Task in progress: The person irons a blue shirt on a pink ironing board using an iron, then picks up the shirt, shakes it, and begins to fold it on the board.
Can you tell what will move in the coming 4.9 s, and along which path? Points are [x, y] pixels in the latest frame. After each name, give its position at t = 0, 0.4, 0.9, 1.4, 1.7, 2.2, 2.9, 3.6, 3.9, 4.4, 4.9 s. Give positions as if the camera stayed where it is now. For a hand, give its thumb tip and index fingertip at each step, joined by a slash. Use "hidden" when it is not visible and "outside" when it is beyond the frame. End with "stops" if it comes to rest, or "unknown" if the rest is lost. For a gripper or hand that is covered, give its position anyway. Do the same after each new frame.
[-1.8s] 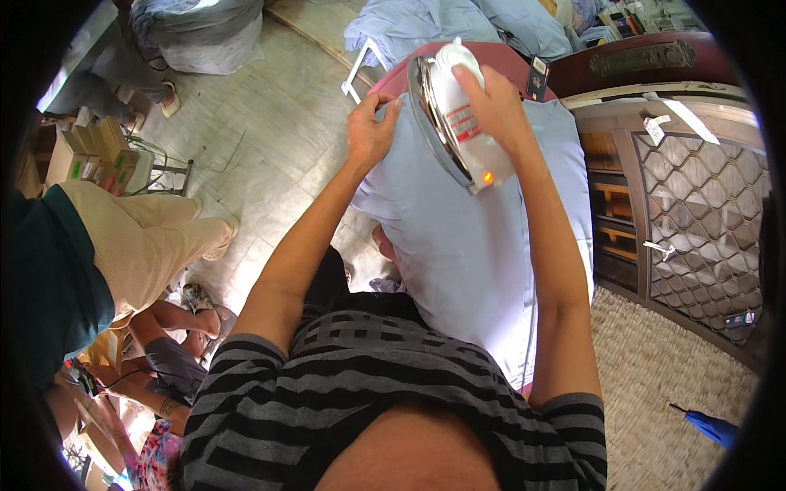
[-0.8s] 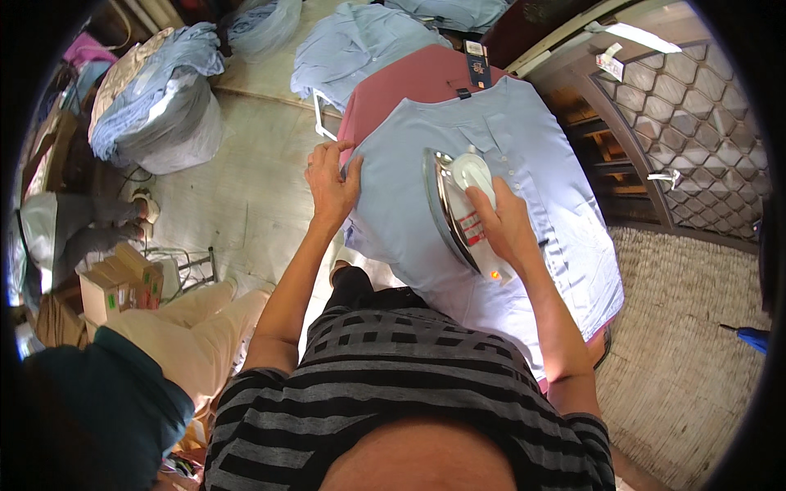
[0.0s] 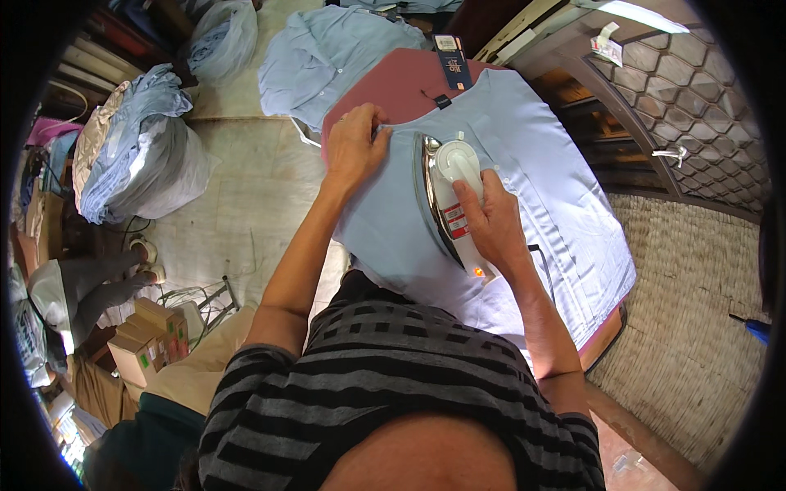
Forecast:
white electric iron: [456, 206] [449, 204] [425, 165] [498, 258] [592, 308] [592, 243] [611, 293] [610, 315] [604, 351] [596, 341] [600, 360]
light blue buttoned shirt with tag: [504, 206] [499, 206] [499, 214] [501, 235] [501, 235] [501, 235] [501, 235] [501, 235] [501, 235] [500, 246] [503, 230]
left hand: [390, 130]/[380, 121] [379, 116]/[373, 110] [363, 167]/[355, 152] [388, 168]/[383, 151] [525, 250]/[537, 218] [526, 236]/[530, 198] [526, 238]/[532, 200] [539, 245]/[554, 218] [584, 306]/[594, 310] [596, 304]/[598, 309] [592, 318]/[596, 319]
right hand: [460, 182]/[473, 191] [449, 179]/[466, 185] [414, 142]/[429, 144] [513, 233]/[516, 233] [613, 293]/[606, 290] [605, 226]/[598, 219] [624, 287]/[616, 277] [626, 312]/[623, 304] [633, 338]/[622, 343] [625, 334]/[611, 342] [548, 362]/[559, 365]

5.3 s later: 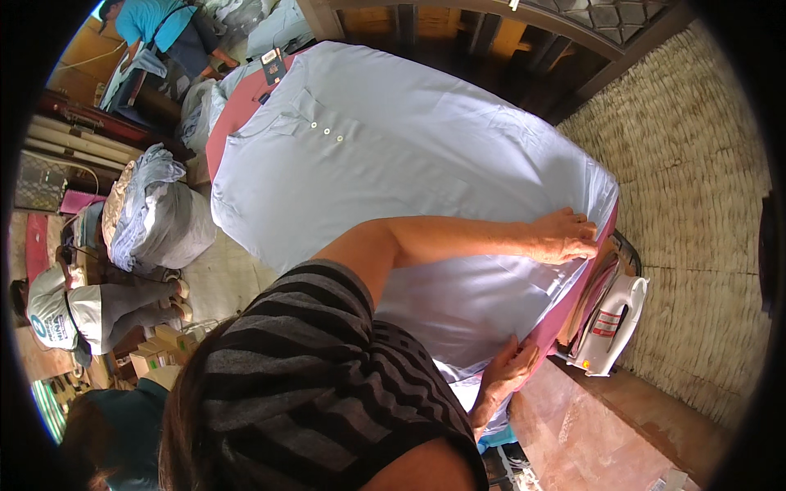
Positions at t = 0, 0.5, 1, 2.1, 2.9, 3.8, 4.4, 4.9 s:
white electric iron: [605, 324] [605, 324] [605, 324] [584, 216] [357, 51] [338, 52] [334, 64] [331, 86]
light blue buttoned shirt with tag: [411, 196] [412, 202] [416, 219] [389, 185] stops
left hand: [578, 257]/[582, 257] [571, 286]/[574, 283] [574, 310]/[584, 305] [320, 66]/[310, 61] [312, 70]/[309, 65] [294, 81]/[294, 77] [318, 112]/[307, 111] [309, 115]/[299, 112]
right hand: [512, 337]/[518, 345] [513, 374]/[515, 382] [532, 396]/[535, 395] [610, 191]/[613, 200] [348, 31]/[373, 30] [324, 33]/[347, 29] [315, 44]/[338, 41] [317, 66]/[339, 65]

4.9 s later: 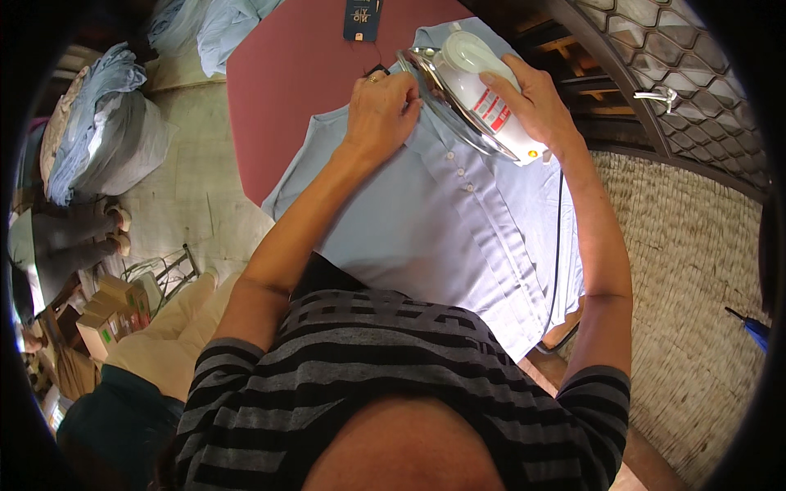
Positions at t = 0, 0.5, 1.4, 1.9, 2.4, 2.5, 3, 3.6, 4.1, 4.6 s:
white electric iron: [479, 101] [471, 108] [487, 113] [493, 116] [486, 112] [485, 111] [493, 112] [480, 105] [420, 104] [378, 100]
light blue buttoned shirt with tag: [454, 203] [454, 203] [454, 203] [453, 190] [453, 193] [454, 191] [454, 191] [451, 194] [443, 199] [432, 203]
left hand: [427, 107]/[418, 100] [476, 258]/[486, 240] [395, 114]/[382, 113] [388, 102]/[386, 100] [390, 100]/[384, 98] [389, 101]/[384, 99] [391, 101]/[386, 100] [343, 117]/[326, 108] [307, 106]/[303, 99] [298, 171]/[282, 183]
right hand: [485, 75]/[492, 74] [471, 70]/[477, 59] [497, 93]/[509, 91] [508, 110]/[516, 98] [507, 109]/[513, 95] [507, 106]/[513, 92] [519, 108]/[521, 94] [494, 102]/[498, 87] [428, 96]/[431, 77] [367, 85]/[382, 66]

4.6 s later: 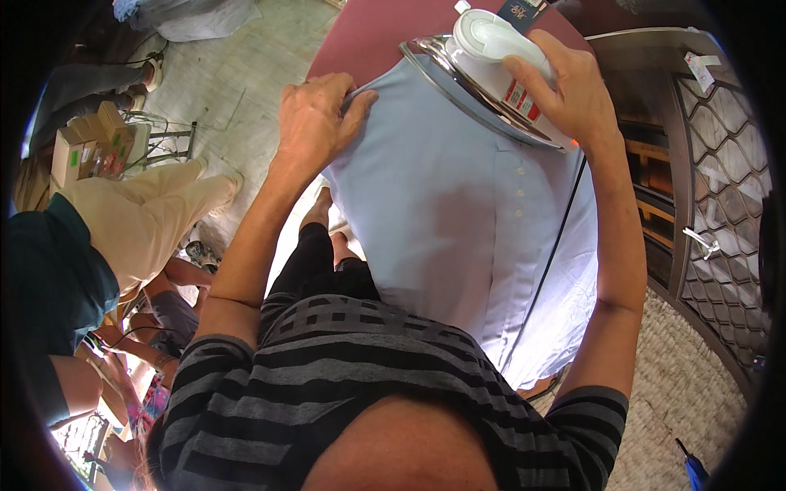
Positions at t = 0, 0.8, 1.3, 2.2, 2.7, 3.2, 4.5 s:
white electric iron: [496, 83] [576, 140] [563, 138] [550, 133] [535, 128] [518, 127] [552, 135]
light blue buttoned shirt with tag: [479, 209] [496, 224] stops
left hand: [371, 98]/[346, 99] [492, 210]/[508, 205] [495, 220]/[512, 215] [489, 231]/[504, 226] [489, 232]/[503, 227] [488, 232]/[503, 228] [487, 269]/[510, 253]
right hand: [508, 60]/[524, 58] [596, 133]/[602, 127] [579, 140]/[590, 134] [568, 147]/[580, 130] [548, 144]/[565, 122] [543, 137]/[560, 117] [568, 143]/[580, 130]

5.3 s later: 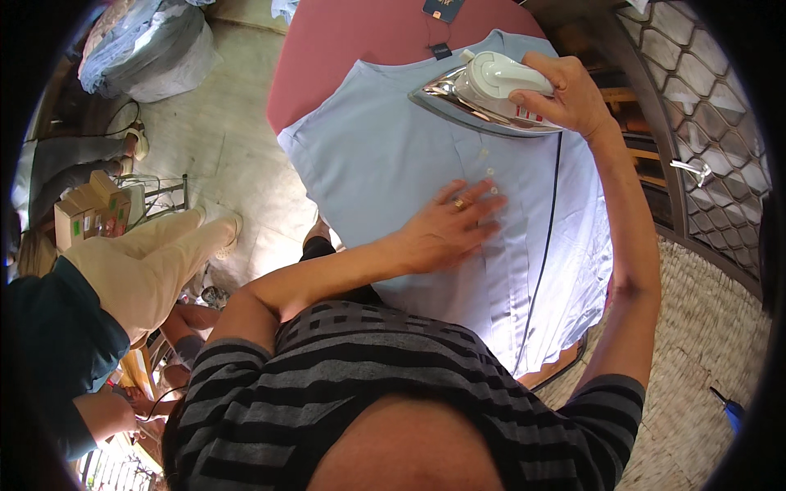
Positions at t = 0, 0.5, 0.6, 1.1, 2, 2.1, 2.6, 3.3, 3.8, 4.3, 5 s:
white electric iron: [494, 98] [547, 164] [536, 212] [360, 178] [402, 227] [380, 202] [341, 141] [425, 244] [427, 187] [415, 193] [407, 167]
left hand: [472, 244]/[491, 224] [364, 91]/[374, 64] [358, 87]/[375, 65] [341, 73]/[370, 54] [364, 76]/[372, 59] [369, 73]/[372, 61] [368, 41]/[375, 44] [450, 112]/[446, 93] [446, 95]/[446, 91] [442, 104]/[452, 98] [430, 85]/[448, 85]
right hand: [513, 97]/[527, 87] [565, 139]/[570, 142] [558, 206]/[556, 197] [378, 178]/[399, 153] [425, 222]/[436, 225] [400, 209]/[414, 207] [344, 156]/[367, 144] [440, 261]/[449, 258] [447, 199]/[446, 194] [431, 206]/[429, 196] [423, 171]/[422, 167]

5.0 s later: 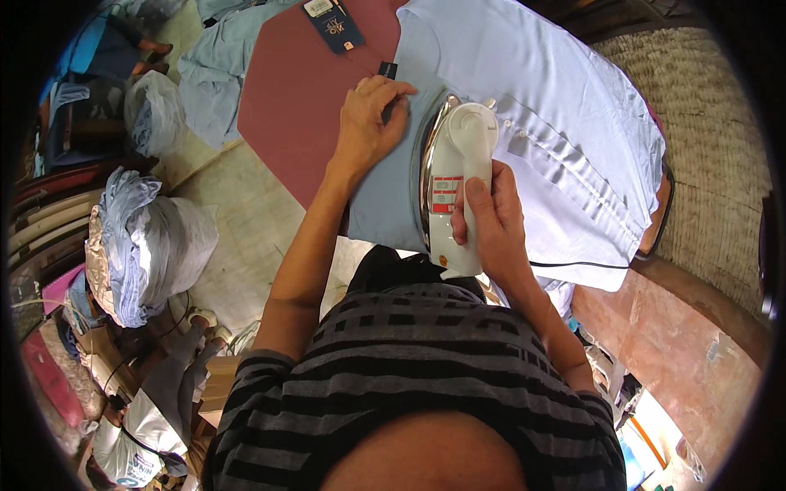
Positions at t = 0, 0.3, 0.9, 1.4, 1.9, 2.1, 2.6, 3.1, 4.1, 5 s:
white electric iron: [457, 187] [453, 184] [484, 219] [535, 247] [609, 198] [594, 170] [584, 181] [584, 227] [660, 253] [679, 216]
light blue buttoned shirt with tag: [522, 137] [522, 137] [522, 137] [522, 137] [522, 137] [522, 137] [522, 137] [522, 137] [522, 137] [533, 149]
left hand: [401, 103]/[413, 91] [400, 99]/[409, 90] [412, 106]/[416, 95] [441, 125]/[447, 102] [489, 154]/[494, 121] [482, 149]/[484, 116] [482, 143]/[481, 110] [486, 143]/[493, 112] [500, 183]/[503, 166] [476, 261]/[466, 247]
right hand: [471, 182]/[464, 174] [468, 174]/[461, 167] [503, 224]/[493, 207] [551, 252]/[555, 238] [619, 198]/[620, 187] [607, 161]/[609, 157] [594, 178]/[593, 172] [601, 217]/[598, 219] [676, 241]/[668, 245] [638, 106]/[646, 91]

